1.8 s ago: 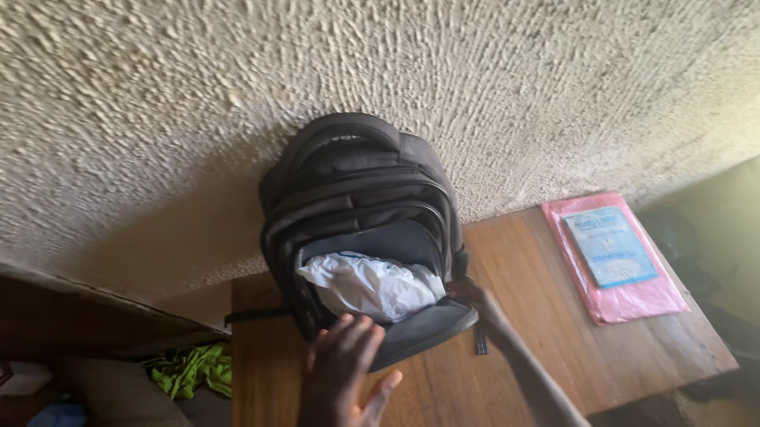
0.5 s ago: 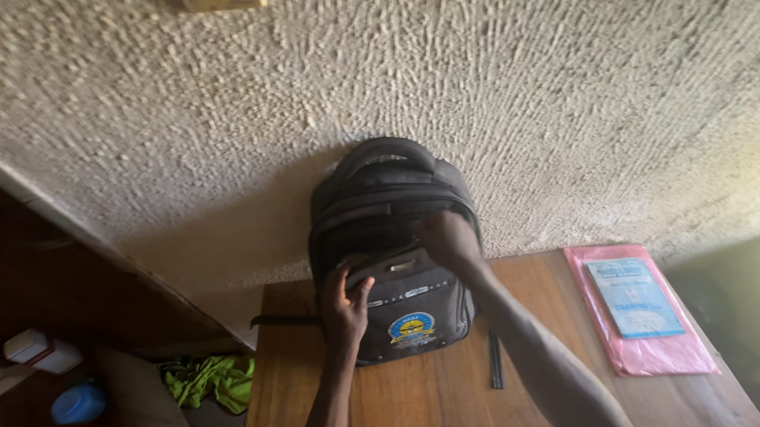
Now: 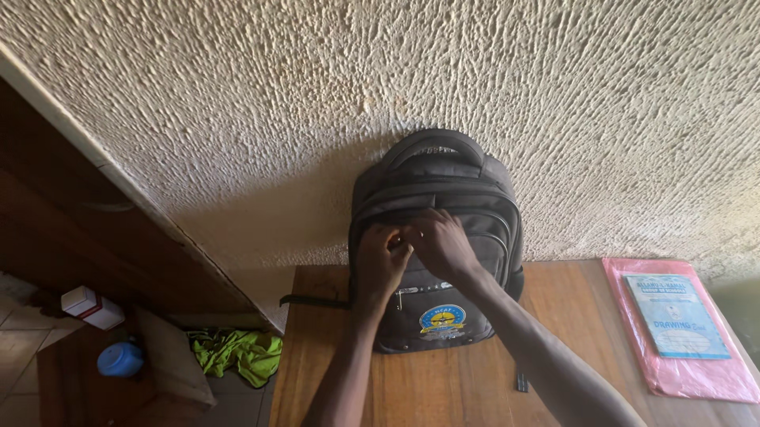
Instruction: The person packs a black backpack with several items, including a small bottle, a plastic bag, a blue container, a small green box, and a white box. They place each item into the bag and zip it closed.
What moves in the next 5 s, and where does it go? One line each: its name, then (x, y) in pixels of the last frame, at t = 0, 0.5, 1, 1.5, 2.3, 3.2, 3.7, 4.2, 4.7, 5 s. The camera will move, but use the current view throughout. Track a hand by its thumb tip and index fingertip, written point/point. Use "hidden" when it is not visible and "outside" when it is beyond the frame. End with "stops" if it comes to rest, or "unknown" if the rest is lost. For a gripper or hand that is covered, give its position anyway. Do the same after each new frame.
black backpack: (436, 246) (438, 248) (439, 250) (440, 239) (434, 234) (424, 245) (425, 247) (421, 250) (439, 253) (445, 258)
left hand: (409, 247)/(401, 234) (413, 250)/(388, 252) (409, 244)/(409, 239) (359, 259)/(358, 264) (374, 326)/(376, 329) (371, 311)/(366, 313) (358, 288)/(354, 288) (395, 198)/(395, 193) (465, 207)/(466, 198) (467, 214)/(467, 195)
right hand: (407, 230)/(410, 230) (418, 280)/(420, 233) (422, 277)/(426, 233) (421, 262)/(423, 228) (419, 248)/(428, 224) (435, 274)/(426, 236) (435, 272)/(429, 233) (426, 274)/(426, 233) (463, 244)/(479, 218) (465, 220)/(463, 204)

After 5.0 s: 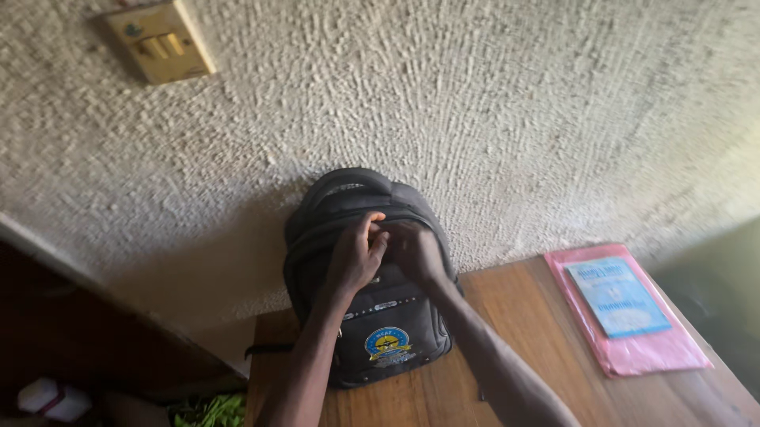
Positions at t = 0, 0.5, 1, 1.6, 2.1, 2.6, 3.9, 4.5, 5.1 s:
black backpack: (370, 280) (374, 277) (368, 269) (366, 264) (368, 270) (369, 263) (388, 273) stops
left hand: (384, 235)/(381, 218) (369, 266)/(363, 248) (368, 266)/(362, 251) (368, 286)/(374, 270) (409, 417)/(406, 381) (410, 389)/(402, 349) (333, 286)/(338, 266) (256, 385)/(229, 353) outside/(229, 402)
right hand: (386, 241)/(381, 227) (439, 237)/(437, 242) (450, 305)/(452, 314) (391, 234)/(382, 242) (382, 259)/(369, 233) (390, 280)/(375, 254) (379, 289)/(363, 260) (263, 372)/(241, 323) (280, 425)/(264, 372)

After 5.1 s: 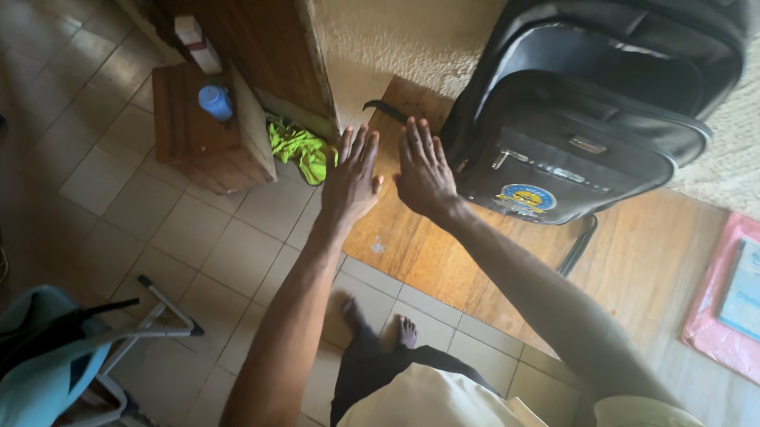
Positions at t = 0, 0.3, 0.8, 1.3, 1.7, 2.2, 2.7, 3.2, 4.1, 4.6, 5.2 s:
blue plastic jar: (215, 102) (215, 102) (215, 102) (215, 102) (215, 102) (215, 102) (215, 102) (215, 102) (215, 102) (167, 136) (137, 134)
left hand: (380, 177)/(373, 130) (372, 179)/(362, 135) (346, 168)/(335, 121) (332, 153)/(335, 105) (316, 134)/(329, 94) (281, 140)/(306, 110) (195, 129)/(224, 108) (130, 115)/(161, 95) (138, 113)/(161, 93) (140, 120)/(161, 102) (89, 106)/(120, 91)
right hand: (395, 176)/(405, 127) (389, 177)/(406, 129) (350, 161)/(385, 115) (342, 146)/(385, 112) (331, 129)/(375, 101) (288, 134)/(332, 128) (193, 134)/(227, 142) (114, 100)/(146, 116) (120, 121)/(153, 112) (126, 127)/(158, 118) (71, 103)/(102, 112)

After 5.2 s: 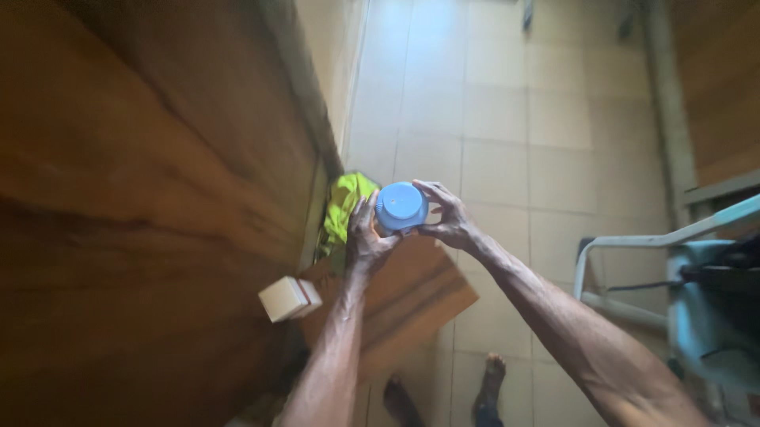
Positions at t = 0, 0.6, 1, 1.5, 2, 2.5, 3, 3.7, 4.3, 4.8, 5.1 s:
blue plastic jar: (401, 208) (593, 114) outside outside outside outside outside outside outside outside outside
left hand: (402, 232)/(375, 191) (654, 162)/(619, 75) outside outside outside outside outside outside outside outside outside
right hand: (412, 234)/(414, 180) (710, 153)/(715, 77) outside outside outside outside outside outside outside outside outside

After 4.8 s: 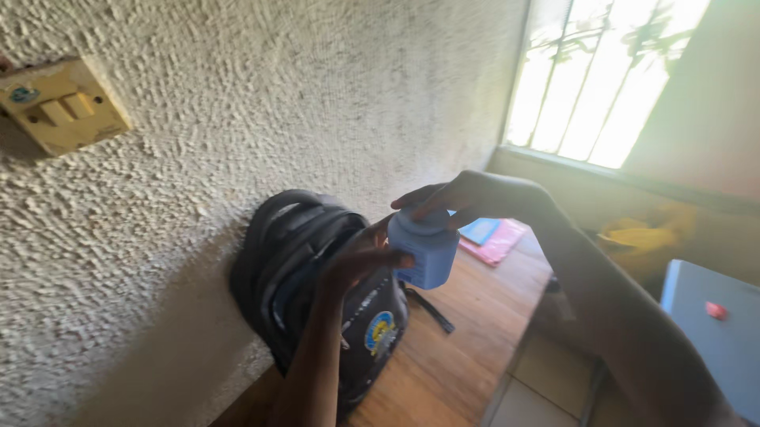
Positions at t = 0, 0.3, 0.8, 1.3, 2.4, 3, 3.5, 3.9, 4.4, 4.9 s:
black backpack: (321, 297) (321, 297) (321, 297) (335, 260) (350, 308) (348, 299) (342, 273) (352, 254) stops
blue plastic jar: (423, 248) (363, 209) (313, 208) (336, 239) (383, 290) (386, 287) (386, 291) hidden hidden hidden
left hand: (404, 265)/(417, 220) (357, 226)/(354, 187) (327, 219)/(292, 197) (349, 255)/(311, 227) (397, 301)/(365, 282) (397, 296)/(376, 275) (392, 296)/(379, 275) (370, 259)/(360, 246) (343, 270)/(327, 255) (351, 295)/(291, 280)
right hand: (445, 235)/(413, 225) (380, 198)/(348, 184) (333, 194)/(323, 191) (404, 249)/(396, 245) (450, 294)/(445, 292) (449, 286)/(443, 284) (427, 256)/(418, 252) (411, 253)/(379, 225) (399, 277)/(374, 237) (354, 298)/(331, 251)

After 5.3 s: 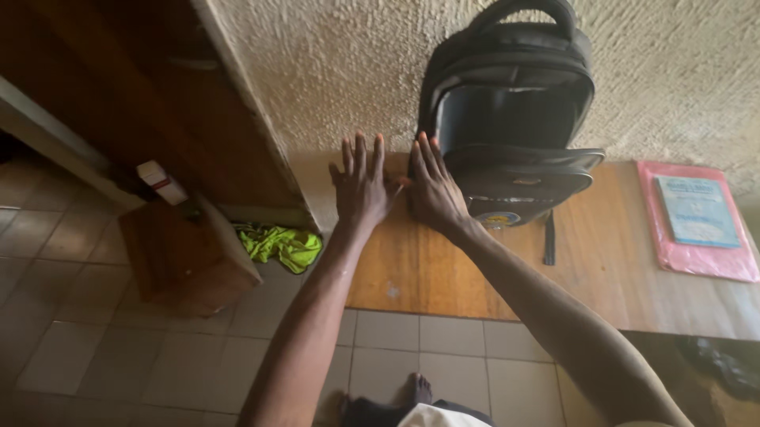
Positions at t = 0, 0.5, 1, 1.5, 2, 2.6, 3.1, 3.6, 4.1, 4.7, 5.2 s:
left hand: (407, 183)/(377, 136) (389, 226)/(366, 184) (368, 252)/(354, 206) (335, 223)/(327, 182) (277, 163)/(270, 127) (192, 135)/(193, 105) (158, 145)/(175, 114) (114, 191)/(143, 160) (48, 195)/(83, 168) (63, 200)/(86, 174) (80, 219)/(105, 194)
right hand: (404, 181)/(418, 143) (396, 221)/(422, 185) (375, 256)/(411, 223) (337, 226)/(377, 192) (273, 164)/(311, 131) (184, 135)/(218, 107) (152, 144)/(192, 132) (108, 192)/(147, 187) (32, 192)/(71, 190) (37, 196)/(64, 185) (68, 221)/(99, 206)

